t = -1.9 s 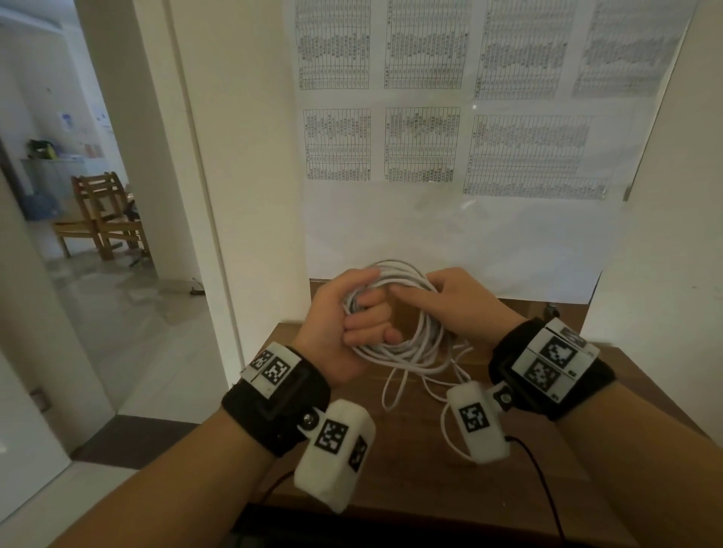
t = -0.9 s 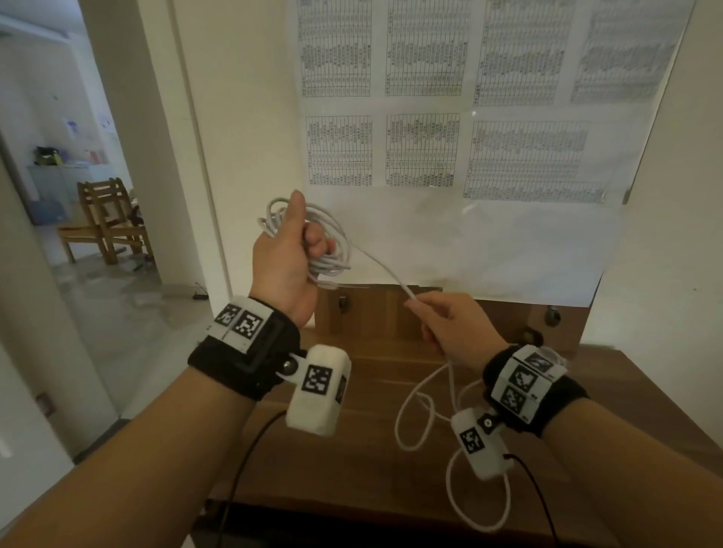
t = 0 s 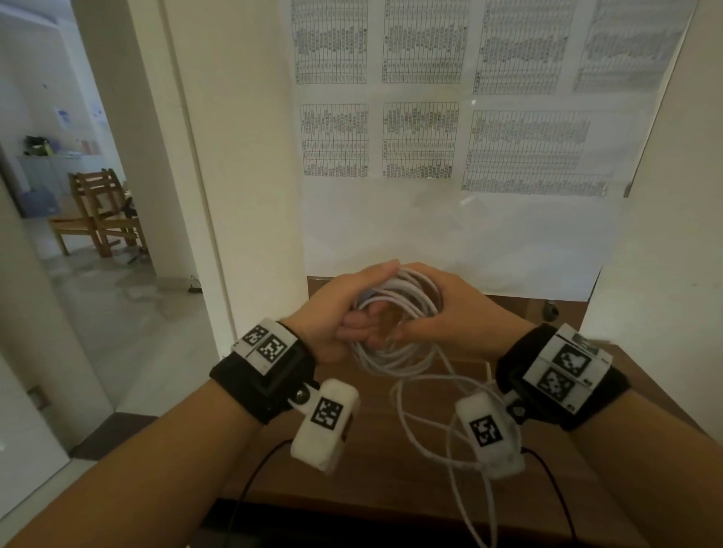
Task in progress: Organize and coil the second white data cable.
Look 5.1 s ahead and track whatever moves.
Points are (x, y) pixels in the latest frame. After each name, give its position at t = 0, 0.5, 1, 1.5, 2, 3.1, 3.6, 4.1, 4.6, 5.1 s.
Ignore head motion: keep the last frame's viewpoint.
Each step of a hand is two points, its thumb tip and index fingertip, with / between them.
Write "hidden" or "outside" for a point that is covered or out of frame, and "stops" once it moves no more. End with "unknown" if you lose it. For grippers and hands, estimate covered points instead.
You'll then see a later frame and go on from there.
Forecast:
white data cable: (396, 322) (386, 316) (351, 277) (295, 248) (216, 260) (381, 296) (359, 217) (409, 250) (381, 320) (384, 324)
left hand: (398, 263)/(375, 311) (377, 264)/(358, 289) (328, 229)/(312, 255) (263, 209)/(257, 230) (184, 231)/(195, 242) (353, 224)/(336, 264) (312, 160)/(303, 206) (442, 289)/(422, 283) (400, 256)/(394, 308) (393, 273)/(371, 301)
right hand: (389, 330)/(379, 282) (385, 314)/(394, 267) (410, 305)/(403, 333) (445, 345)/(477, 350) (532, 343)/(550, 356) (417, 272)/(405, 285) (422, 259)/(419, 271) (354, 332)/(342, 317) (386, 280)/(415, 271) (394, 306)/(386, 305)

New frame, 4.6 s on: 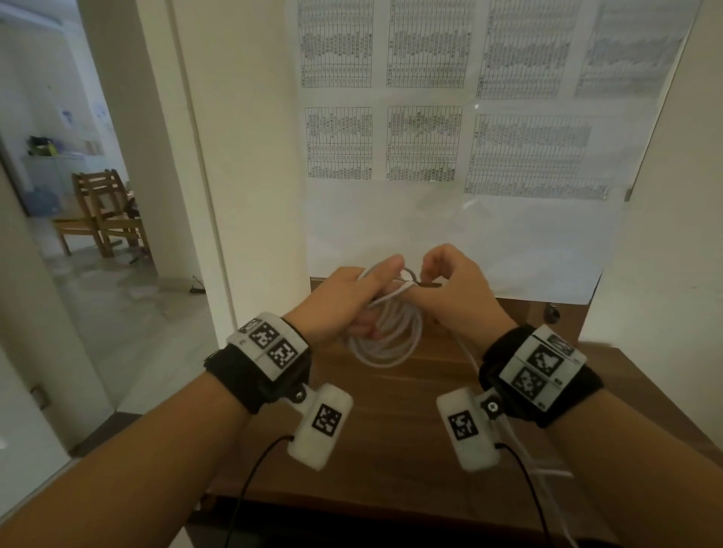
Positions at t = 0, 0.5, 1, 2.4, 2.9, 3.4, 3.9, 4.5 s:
white data cable: (385, 320) (388, 324) (337, 256) (324, 308) (289, 282) (355, 299) (354, 277) (381, 300)
left hand: (405, 257)/(398, 308) (398, 273)/(377, 301) (306, 202)/(290, 234) (346, 284)/(329, 307) (282, 245)/(275, 257) (341, 270)/(319, 287) (333, 254)/(308, 276) (400, 291)/(386, 325)
right hand: (390, 281)/(419, 272) (398, 306)/(390, 305) (393, 342)/(400, 307) (485, 294)/(476, 293) (535, 339)/(538, 340) (415, 288)/(409, 305) (400, 332)/(390, 328) (386, 327)/(416, 317)

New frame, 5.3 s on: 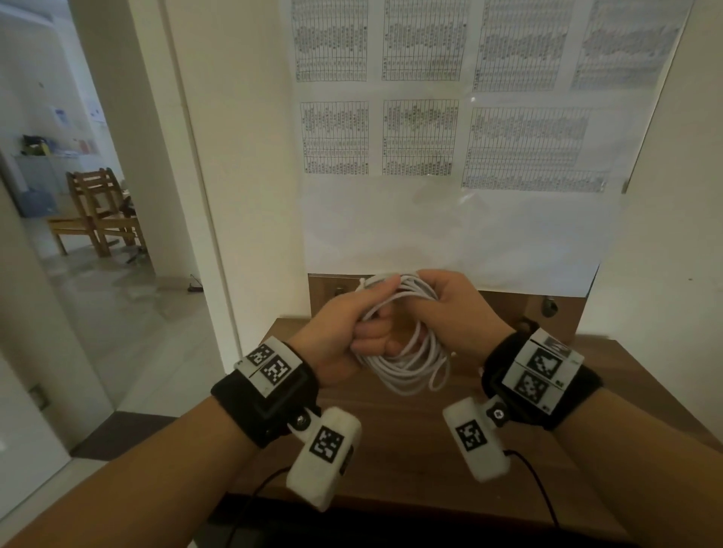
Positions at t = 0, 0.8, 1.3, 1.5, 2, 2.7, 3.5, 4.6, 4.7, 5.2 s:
white data cable: (404, 334) (325, 251) (371, 272) (390, 289) (405, 325) (406, 314) (362, 252) (391, 270) (392, 271) (419, 308)
left hand: (398, 281)/(393, 312) (309, 217)/(313, 238) (398, 290)/(389, 300) (405, 300)/(408, 313) (422, 310)/(420, 315) (406, 283)/(410, 295) (331, 221)/(336, 242) (385, 250)/(409, 248) (387, 247)/(409, 250) (412, 283)/(428, 282)
right hand: (395, 289)/(400, 303) (402, 323)/(398, 300) (378, 341)/(371, 326) (391, 311)/(392, 335) (419, 277)/(409, 281) (408, 277)/(406, 284) (417, 325)/(421, 300) (415, 293)/(422, 312) (413, 295)/(423, 313) (412, 271)/(407, 268)

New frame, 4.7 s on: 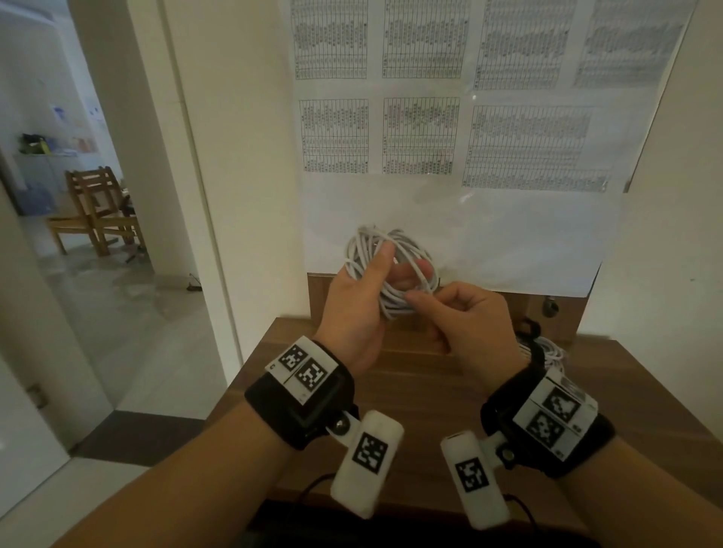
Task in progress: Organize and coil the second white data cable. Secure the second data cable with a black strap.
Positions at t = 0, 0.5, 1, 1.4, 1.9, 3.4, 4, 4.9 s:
white data cable: (392, 270) (419, 308) (405, 325) (410, 320) (399, 366) (421, 371) (423, 385) (376, 407)
white cable bundle with black tie: (542, 353) (542, 353) (542, 353) (542, 353) (542, 353) (519, 358) (500, 384) (505, 388)
left hand: (387, 246)/(409, 249) (412, 283)/(428, 281) (393, 313)/(412, 305) (402, 296)/(404, 275) (388, 330)/(386, 323) (400, 334)/(408, 349) (401, 351)/(411, 364) (355, 372)/(369, 394)
right hand: (413, 295)/(423, 313) (412, 270)/(407, 267) (410, 302)/(401, 285) (420, 291)/(411, 279) (407, 336)/(405, 330) (511, 377)/(522, 362) (490, 399)/(498, 378) (396, 383)/(399, 373)

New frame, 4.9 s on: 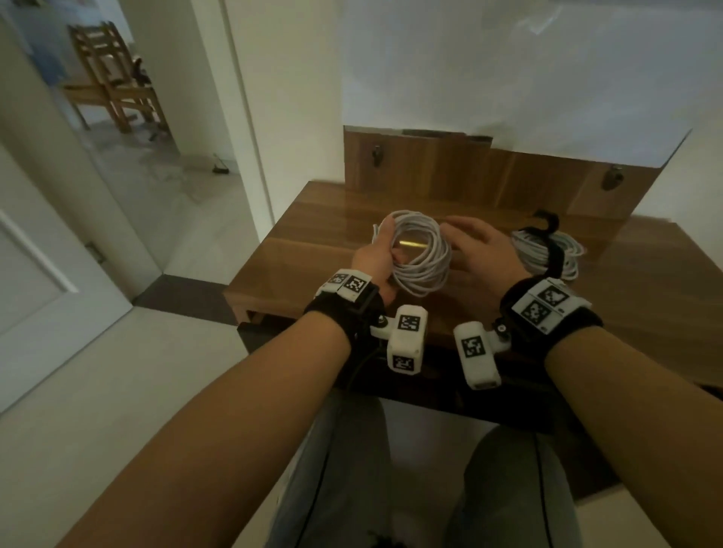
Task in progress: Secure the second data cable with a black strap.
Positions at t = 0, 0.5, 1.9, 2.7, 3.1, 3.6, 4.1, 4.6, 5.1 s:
white data cable: (415, 252) (306, 265) (369, 240) (398, 240) (460, 259) (507, 271) (569, 294) (516, 261) (439, 199)
black strap: hidden hidden hidden hidden hidden hidden (698, 424) (607, 278) (450, 217)
left hand: (396, 218)/(407, 243) (277, 234)/(286, 254) (349, 204)/(362, 221) (375, 205)/(384, 216) (440, 222)/(450, 232) (491, 230)/(497, 242) (551, 248)/(561, 262) (505, 219)/(510, 235) (447, 171)/(454, 175)
right hand: (439, 226)/(441, 221) (317, 249)/(325, 236) (386, 221)/(392, 214) (492, 256)/(492, 253) (495, 264)/(494, 265) (649, 355)/(665, 344) (677, 408)/(666, 396) (637, 248)/(636, 237) (468, 180)/(479, 177)

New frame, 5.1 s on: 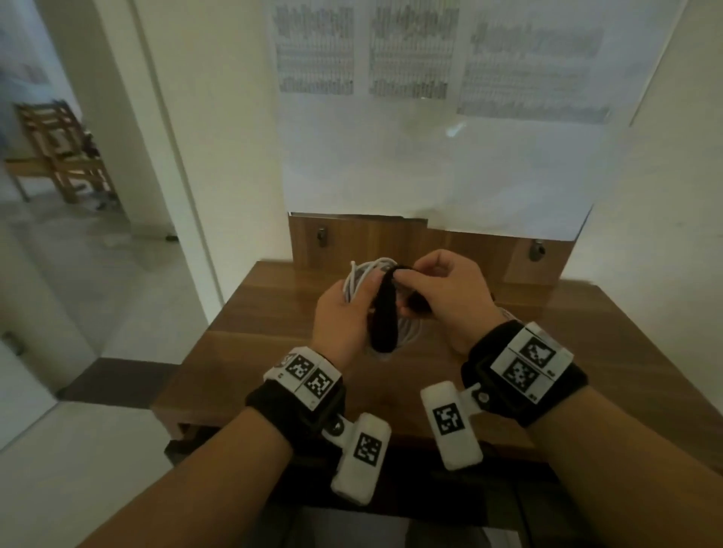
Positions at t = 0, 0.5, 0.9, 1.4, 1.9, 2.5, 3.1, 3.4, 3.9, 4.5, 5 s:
white data cable: (373, 294) (371, 290) (350, 297) (369, 305) (375, 335) (363, 273) (388, 300) (398, 335) (396, 326) (409, 302) (483, 301)
black strap: (385, 311) (381, 310) (384, 291) (436, 305) (395, 334) (384, 312) (365, 299) (383, 328) (390, 314) (394, 304) (466, 305)
left hand: (377, 269)/(386, 269) (380, 272)/(375, 267) (338, 275)/(342, 272) (363, 281)/(367, 281) (366, 263)/(377, 297) (341, 225)/(356, 245) (377, 241)/(382, 268) (403, 281)/(411, 311) (386, 274)/(399, 290) (398, 266)/(409, 280) (475, 280)/(450, 269)
right hand: (397, 276)/(408, 272) (384, 291)/(396, 266) (439, 255)/(461, 239) (408, 240)/(413, 231) (368, 264)/(384, 271) (372, 301)/(377, 301) (405, 306)/(391, 307) (417, 279)/(412, 259) (392, 278)/(383, 266) (429, 279)/(428, 264) (497, 282)/(517, 272)

